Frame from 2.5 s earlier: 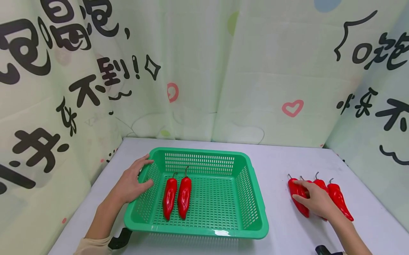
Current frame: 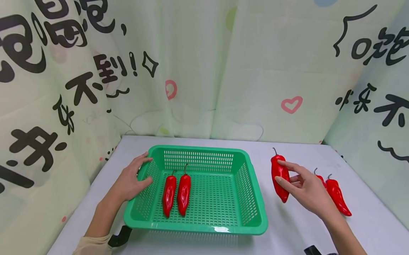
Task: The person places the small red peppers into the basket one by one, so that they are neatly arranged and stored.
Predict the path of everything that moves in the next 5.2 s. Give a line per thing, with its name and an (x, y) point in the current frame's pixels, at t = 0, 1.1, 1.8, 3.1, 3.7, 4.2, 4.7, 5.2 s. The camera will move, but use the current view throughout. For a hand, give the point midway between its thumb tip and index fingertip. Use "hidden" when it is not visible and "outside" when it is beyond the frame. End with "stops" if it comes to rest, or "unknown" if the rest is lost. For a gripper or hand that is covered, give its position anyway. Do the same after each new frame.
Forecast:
small red pepper: (280, 177) (258, 172) (243, 164) (220, 155) (209, 161) (202, 175) (200, 183) (198, 187)
right hand: (282, 170) (262, 165) (246, 157) (222, 149) (210, 156) (204, 170) (200, 178) (198, 181)

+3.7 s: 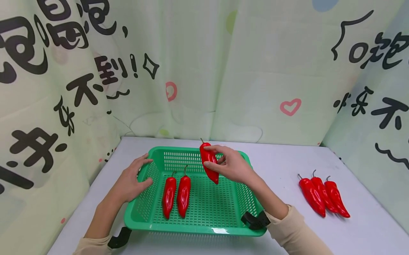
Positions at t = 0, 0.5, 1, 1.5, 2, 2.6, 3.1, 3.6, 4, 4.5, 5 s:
small red pepper: (209, 162) (203, 176) (200, 184) (198, 188) (193, 197) stops
right hand: (210, 157) (204, 171) (200, 179) (198, 183) (197, 189) (199, 179) (202, 165) (209, 160) (219, 161) (233, 166) (246, 169)

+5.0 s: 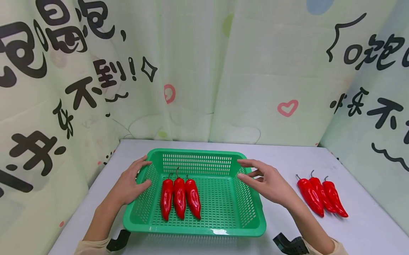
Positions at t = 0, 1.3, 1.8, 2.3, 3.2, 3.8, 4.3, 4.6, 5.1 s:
right hand: (244, 170) (268, 173) (275, 172) (283, 173) (295, 178) (306, 179) (311, 181) (311, 183) (309, 187)

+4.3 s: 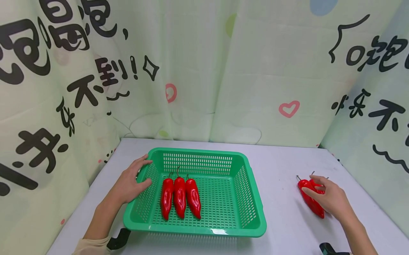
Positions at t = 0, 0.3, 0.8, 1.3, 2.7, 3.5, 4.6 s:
small red pepper: (311, 197) (310, 197) (306, 196) (303, 196) (298, 187) (286, 183) (268, 178)
right hand: (311, 182) (311, 184) (309, 188) (305, 189) (300, 180) (289, 177) (272, 172)

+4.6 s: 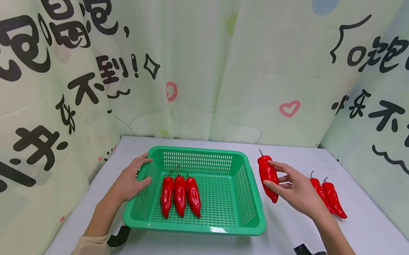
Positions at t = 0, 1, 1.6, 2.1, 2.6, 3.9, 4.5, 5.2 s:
small red pepper: (268, 178) (251, 175) (241, 174) (233, 177) (225, 177) (217, 171) (210, 177) (206, 189)
right hand: (272, 171) (256, 169) (244, 170) (233, 173) (226, 173) (217, 167) (210, 174) (205, 185)

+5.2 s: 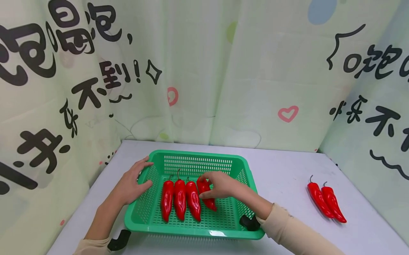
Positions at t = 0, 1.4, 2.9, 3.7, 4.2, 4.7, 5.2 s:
right hand: (205, 188) (221, 172) (259, 181) (269, 187) (273, 189) (281, 189) (293, 188)

